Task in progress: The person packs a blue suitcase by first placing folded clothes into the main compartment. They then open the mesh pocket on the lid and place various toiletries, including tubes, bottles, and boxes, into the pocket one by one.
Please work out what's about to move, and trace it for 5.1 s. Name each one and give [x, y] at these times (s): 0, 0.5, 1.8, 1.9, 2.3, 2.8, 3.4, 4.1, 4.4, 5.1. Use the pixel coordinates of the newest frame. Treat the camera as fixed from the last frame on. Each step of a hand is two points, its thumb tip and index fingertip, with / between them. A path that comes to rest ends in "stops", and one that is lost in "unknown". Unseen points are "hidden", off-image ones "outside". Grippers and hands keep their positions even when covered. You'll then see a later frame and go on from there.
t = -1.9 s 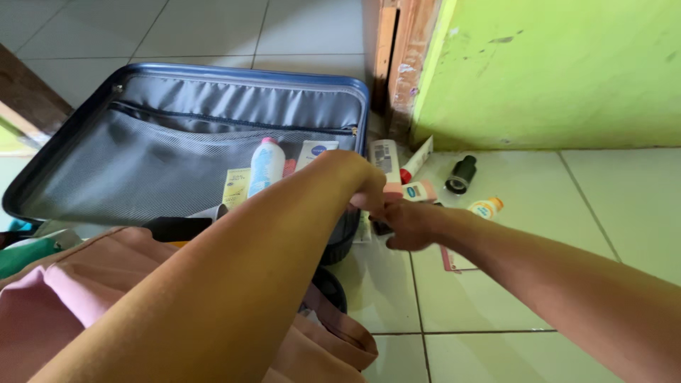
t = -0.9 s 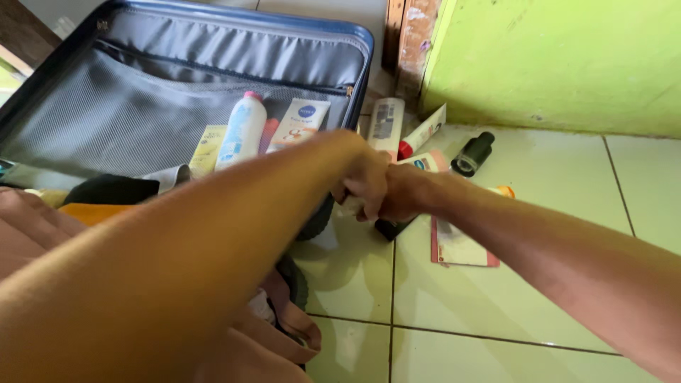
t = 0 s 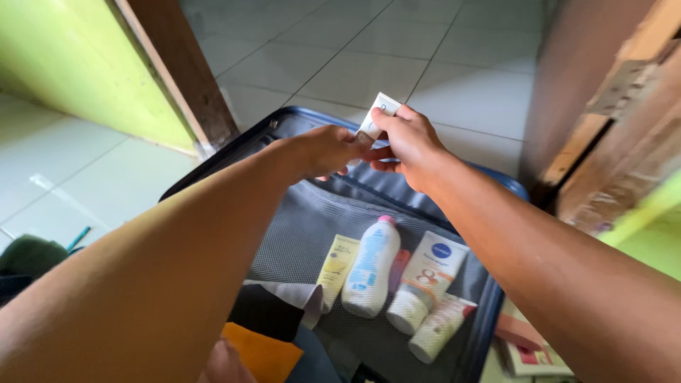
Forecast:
small white and grey tube: [375, 122] [368, 133] [319, 263] [318, 268] [330, 246] stops
large pink-capped Vaseline bottle: [519, 328] [519, 328] [519, 328] [519, 328] [519, 328] [519, 328] [519, 328] [544, 316] [544, 314] [428, 139]
left hand: [373, 142]/[361, 161] [355, 208]/[339, 175] [335, 248]/[319, 243] [336, 249]/[327, 247] [354, 239]/[351, 236] [394, 238]/[393, 211] [512, 325]/[510, 267] [519, 337]/[555, 259] [530, 343]/[550, 259] [419, 131]/[383, 103]
right hand: [375, 111]/[373, 120] [372, 126]/[371, 128] [313, 197]/[323, 221] [320, 199]/[332, 221] [343, 202]/[351, 209] [395, 178]/[405, 183] [549, 287]/[539, 267] [558, 352]/[518, 313] [574, 324]/[563, 309] [430, 122]/[426, 128]

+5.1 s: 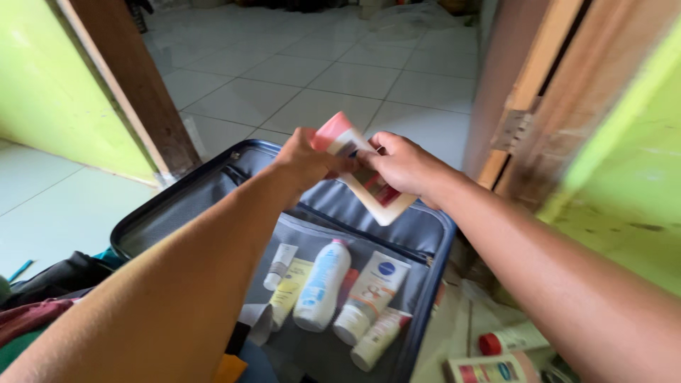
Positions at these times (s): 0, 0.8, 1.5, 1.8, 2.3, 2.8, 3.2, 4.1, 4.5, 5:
large pink-capped Vaseline bottle: [364, 169] [329, 147] [268, 210] [241, 248] [247, 254] [252, 272] stops
left hand: [356, 163]/[328, 139] [305, 216]/[294, 200] [275, 219]/[268, 196] [265, 229]/[259, 206] [275, 245]/[267, 229] [291, 247]/[288, 237] [288, 246]/[282, 229] [386, 226]/[386, 231] [497, 312]/[485, 308] [480, 326]/[466, 300]
right hand: [364, 156]/[363, 160] [319, 158]/[335, 144] [275, 193]/[284, 178] [261, 204]/[262, 214] [261, 218]/[264, 230] [278, 227]/[282, 236] [286, 224]/[291, 229] [393, 228]/[402, 196] [495, 295]/[495, 267] [508, 329]/[497, 300]

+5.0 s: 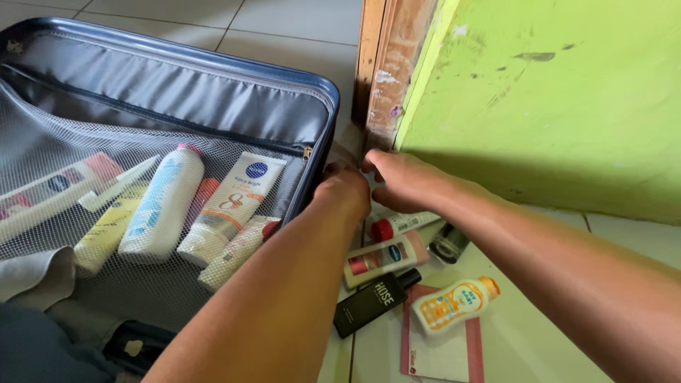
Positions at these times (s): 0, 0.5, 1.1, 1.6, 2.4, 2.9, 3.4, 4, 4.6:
small coral and white tube: hidden hidden hidden hidden outside [85, 14] [80, 45] [53, 162] [37, 181]
left hand: [358, 201]/[346, 177] [352, 221]/[349, 205] [344, 225]/[343, 218] [346, 234]/[338, 218] outside [48, 81]/[40, 55] [57, 117]/[49, 93] [12, 140]/outside [37, 152]/[38, 154]
right hand: [378, 195]/[370, 168] [379, 202]/[375, 178] [378, 203]/[367, 174] [371, 206]/[363, 174] outside [62, 10]/[73, 10] [64, 39]/[77, 36] [48, 115]/[52, 133] [19, 71]/[47, 133]

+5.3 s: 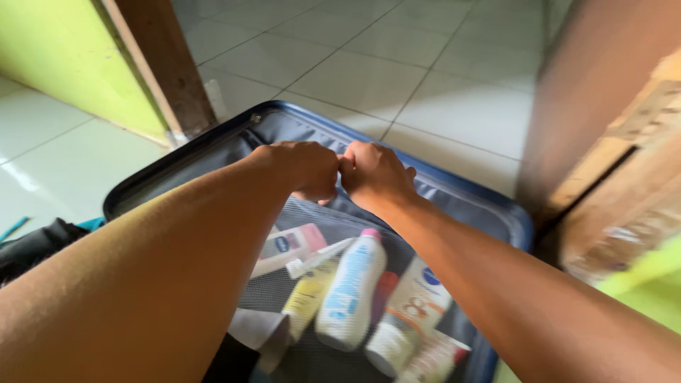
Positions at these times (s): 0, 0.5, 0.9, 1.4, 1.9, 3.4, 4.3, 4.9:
small pink-capped Vaseline bottle: outside outside outside outside outside outside [374, 151] [315, 154]
white tube with red cap: [573, 382] [573, 382] [573, 382] outside outside outside stops
left hand: [326, 203]/[327, 200] [514, 259]/[495, 238] outside outside outside outside [341, 162]/[350, 167] [288, 201]/[272, 182]
right hand: [345, 158]/[349, 168] [541, 198]/[520, 179] [633, 378]/[600, 337] outside outside outside [366, 153]/[408, 121] [311, 162]/[339, 136]

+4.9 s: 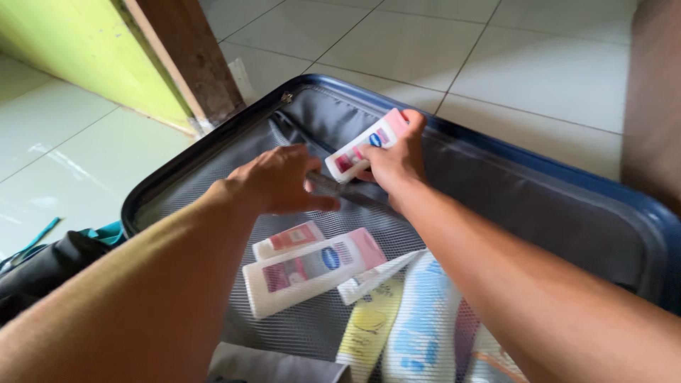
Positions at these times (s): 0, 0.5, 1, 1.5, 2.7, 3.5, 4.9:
small pink-capped Vaseline bottle: [366, 145] [283, 223] [271, 248] stops
white tube with red cap: outside outside outside outside outside outside [415, 115]
left hand: [335, 210]/[312, 184] [314, 208]/[300, 148] [315, 241]/[299, 222] [318, 261]/[304, 237] outside outside [366, 225]/[336, 212]
right hand: [360, 155]/[395, 119] [312, 171]/[305, 176] [295, 191]/[308, 213] [318, 206]/[334, 179] outside outside [412, 99]/[420, 94]

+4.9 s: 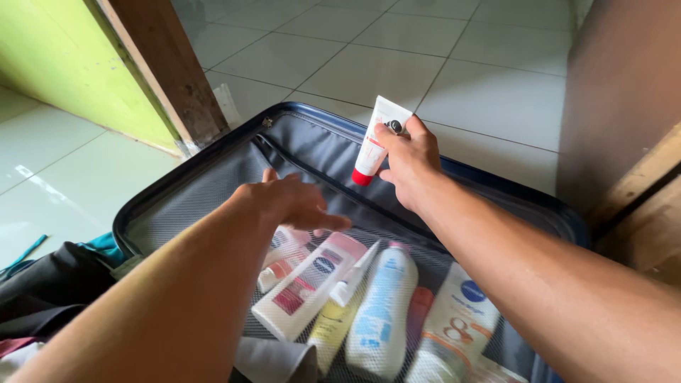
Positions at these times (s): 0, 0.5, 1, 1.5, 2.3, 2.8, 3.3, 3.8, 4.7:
white tube with red cap: [380, 139] [307, 157] [255, 221] [217, 248] [217, 248] [217, 248] [217, 248] [217, 248] hidden
black HOSE perfume bottle: outside outside outside outside outside outside outside outside [464, 189]
left hand: [343, 229]/[319, 220] [285, 187]/[295, 162] [283, 198]/[251, 159] [267, 231]/[257, 214] [271, 248]/[258, 234] [440, 270]/[419, 254] outside outside [392, 266]/[390, 228]
right hand: [378, 126]/[385, 122] [308, 155]/[320, 140] [277, 172]/[273, 188] [245, 180]/[261, 207] [291, 176]/[294, 164] [457, 229]/[447, 185] outside outside [456, 203]/[488, 85]

